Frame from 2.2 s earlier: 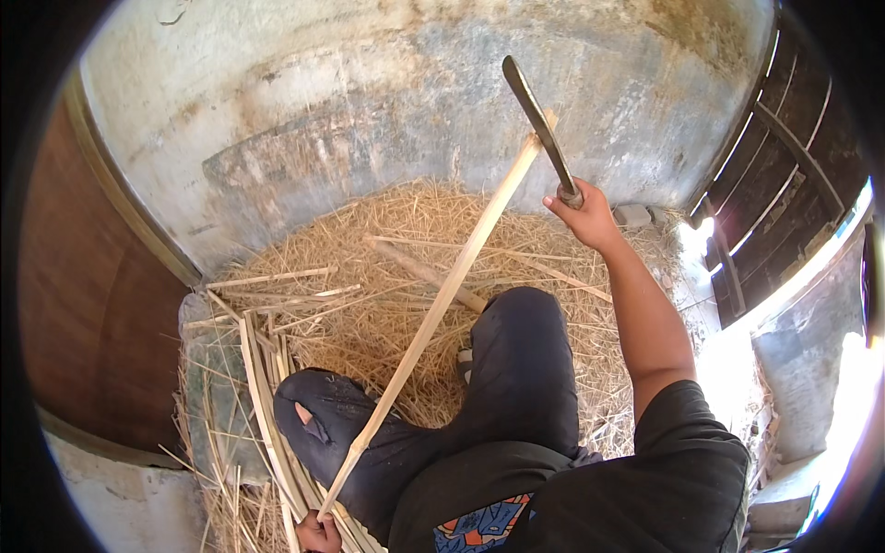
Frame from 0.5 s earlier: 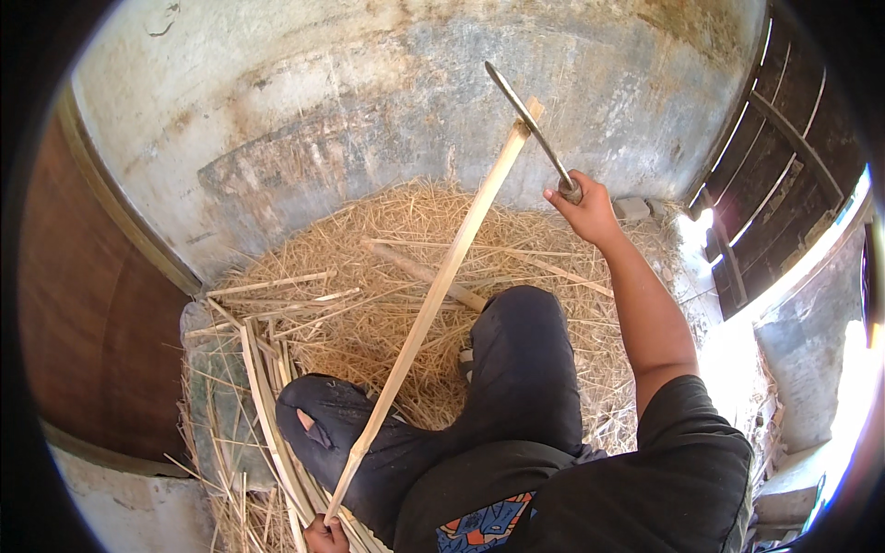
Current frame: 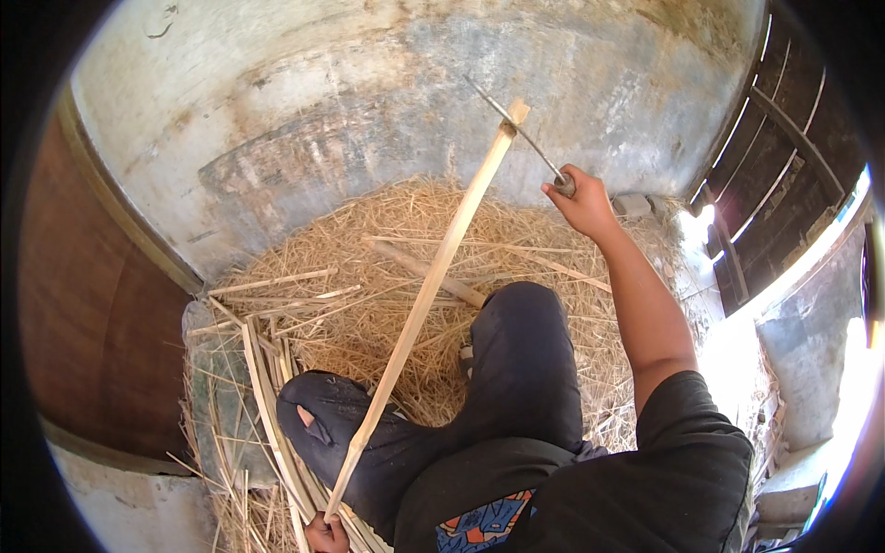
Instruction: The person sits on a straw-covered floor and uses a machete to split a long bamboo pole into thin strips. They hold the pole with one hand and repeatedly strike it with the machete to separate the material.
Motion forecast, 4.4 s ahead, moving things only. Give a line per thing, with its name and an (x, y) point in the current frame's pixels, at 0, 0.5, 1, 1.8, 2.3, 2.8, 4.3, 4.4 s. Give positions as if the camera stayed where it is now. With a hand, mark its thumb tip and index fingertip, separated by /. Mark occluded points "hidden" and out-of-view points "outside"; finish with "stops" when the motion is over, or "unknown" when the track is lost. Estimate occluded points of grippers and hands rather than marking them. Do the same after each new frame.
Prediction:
machete: (524, 134) (516, 135) (505, 136) (504, 141) (517, 130) (523, 137) (499, 143) (482, 140)
long bamboo strip: (416, 319) (413, 319) (401, 323) (406, 322) (416, 317) (422, 323) (389, 362) (378, 365)
right hand: (545, 189)/(558, 182) (546, 187)/(559, 182) (545, 184)/(555, 178) (539, 188)/(550, 182) (546, 182)/(557, 176) (553, 181)/(564, 174) (482, 187)/(468, 188) (461, 186)/(450, 187)

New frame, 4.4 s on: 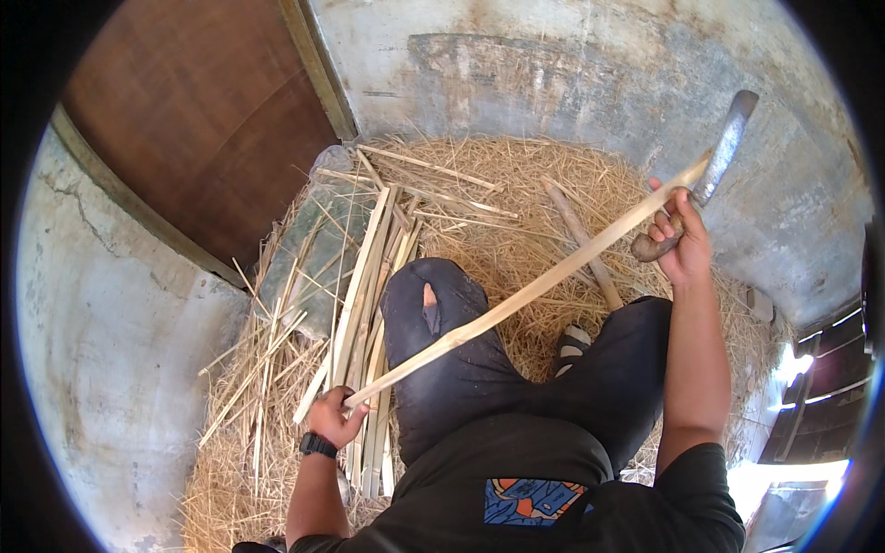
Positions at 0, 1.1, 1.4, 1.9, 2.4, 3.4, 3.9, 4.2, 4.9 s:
machete: (716, 166) (547, 153) (572, 169) (577, 171) (552, 187) (557, 183) (563, 180) (572, 174) (556, 184)
long bamboo strip: (530, 293) (463, 282) (464, 286) (449, 294) stops
left hand: (369, 406)/(352, 395) (389, 406)/(375, 406) (392, 404)/(372, 403) (382, 411)/(359, 409) stops
right hand: (683, 191)/(670, 185) (594, 207)/(610, 197) (615, 212)/(629, 209) (610, 210)/(620, 205) (594, 220)/(608, 214) (591, 219)/(605, 214) (599, 218)/(611, 209) (603, 215)/(615, 210) (597, 222)/(607, 213)

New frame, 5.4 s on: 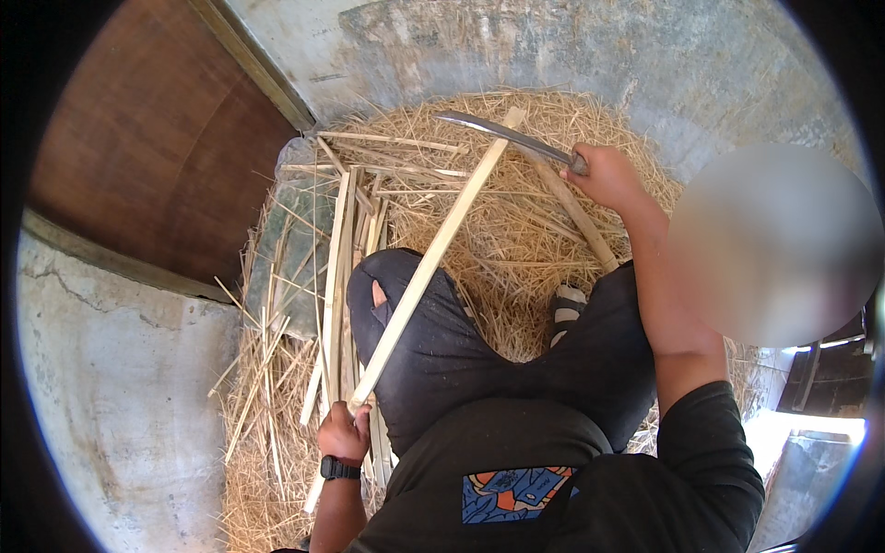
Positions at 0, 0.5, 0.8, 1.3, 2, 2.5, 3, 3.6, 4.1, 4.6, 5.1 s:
machete: (516, 137) (516, 141) (520, 143) (508, 149) (523, 137) (525, 137) (525, 133) (526, 130) (530, 130) (530, 132) (539, 125)
right hand: (565, 173)/(581, 163) (567, 173)/(581, 165) (571, 176)/(580, 165) (561, 179)/(575, 169) (570, 172)/(579, 163) (573, 173)/(578, 166) (573, 170)/(582, 160) (569, 171)/(579, 163) (571, 174)/(577, 168) (571, 173)/(579, 167) (585, 168)/(592, 162)

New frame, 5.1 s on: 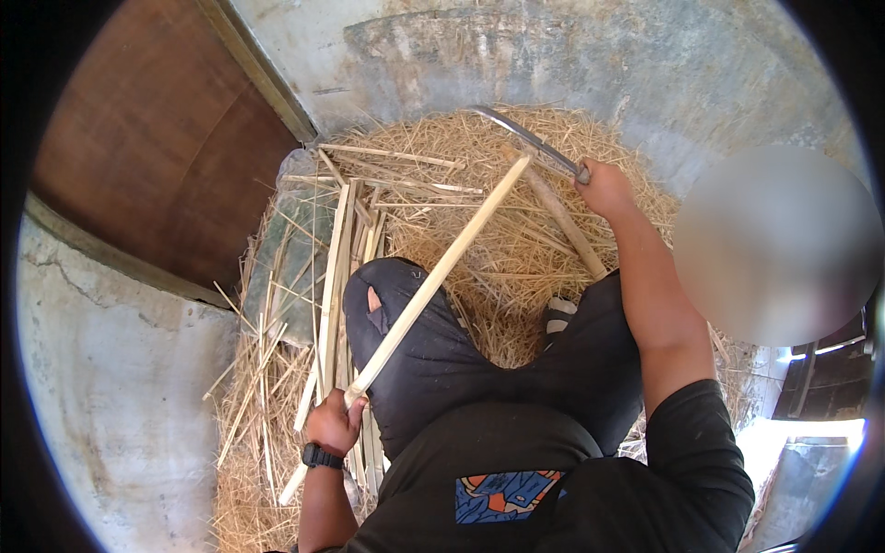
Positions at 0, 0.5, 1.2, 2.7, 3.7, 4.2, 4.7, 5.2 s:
machete: (532, 141) (505, 162) (523, 147) (531, 144) (502, 173) (556, 167) (531, 143) (522, 146)
right hand: (576, 182)/(583, 177) (563, 182)/(566, 173) (562, 179)/(573, 171) (570, 185)/(580, 179) (560, 196)/(568, 189) (578, 201)/(593, 190) (567, 181)/(577, 170) (569, 186)/(572, 172)

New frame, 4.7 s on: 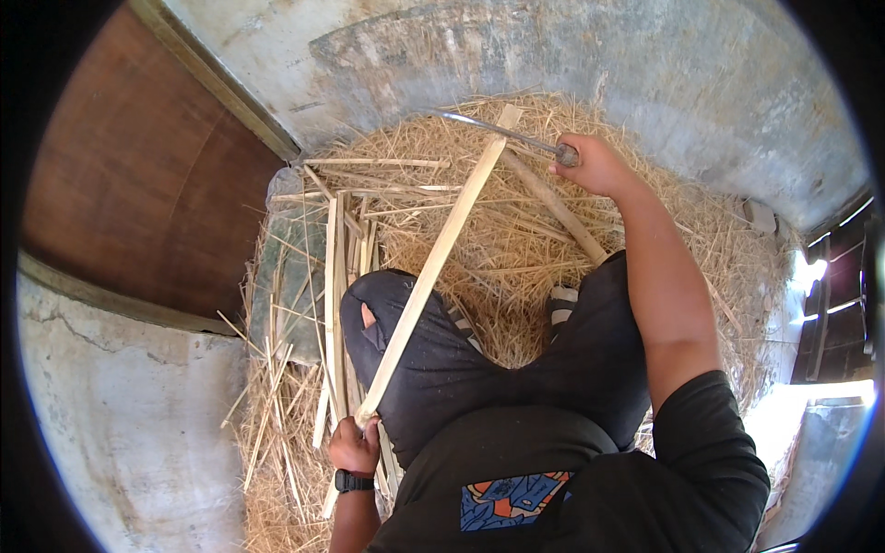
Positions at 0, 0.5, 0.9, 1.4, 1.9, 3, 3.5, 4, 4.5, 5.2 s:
machete: (509, 134) (500, 139) (507, 136) (451, 130) (420, 183) (409, 203) (406, 204) (405, 213) (401, 207) (433, 159)
long bamboo strip: (420, 292) (419, 296) (419, 299) (385, 262) (390, 240) (383, 237) (373, 251) (374, 262) (375, 261) (377, 218)
left hand: (373, 421)/(355, 423) (370, 422)/(351, 423) (367, 421)/(348, 423) (355, 318)/(320, 320) (406, 254)/(364, 251) (396, 254)/(360, 237) (406, 258)/(372, 251) (418, 269)/(384, 245) (422, 264)/(388, 248) (361, 271)/(325, 288)
right hand: (551, 169)/(561, 155) (555, 173)/(556, 158) (554, 174)/(557, 163) (533, 159)/(539, 148) (515, 181)/(510, 172) (504, 207)/(497, 185) (507, 209)/(501, 188) (500, 211)/(494, 197) (500, 211)/(494, 195) (521, 186)/(519, 169)

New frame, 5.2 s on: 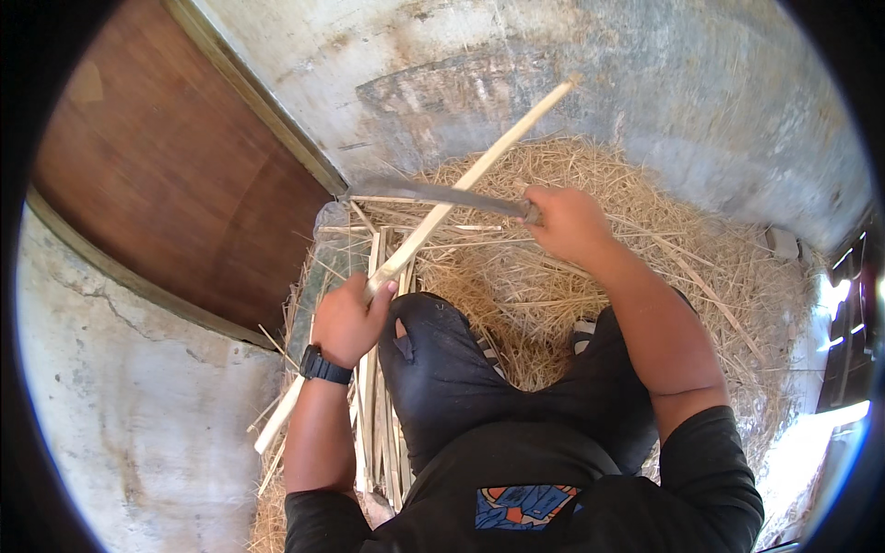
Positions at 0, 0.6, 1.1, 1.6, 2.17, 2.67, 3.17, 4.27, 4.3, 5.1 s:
machete: (459, 198) (473, 230) (509, 164) (549, 135) (546, 118) (558, 114) (550, 114) (491, 183) stops
long bamboo strip: (411, 245) (431, 268) (418, 277) (416, 299) (423, 304) (439, 309) (440, 315) (417, 295) stops
left hand: (395, 287)/(363, 300) (397, 346)/(375, 351) (365, 392)/(355, 397) (356, 409)/(347, 417) (358, 412)/(354, 417) (364, 419)/(358, 425) (371, 422)/(364, 427) (379, 429)/(376, 433) stops
right hand: (534, 221)/(532, 206) (535, 223)/(536, 215) (555, 197)/(558, 188) (574, 186)/(580, 173) (547, 181)/(556, 174) (543, 175)/(550, 177) (543, 177)/(554, 180) (533, 208)/(545, 201) stops

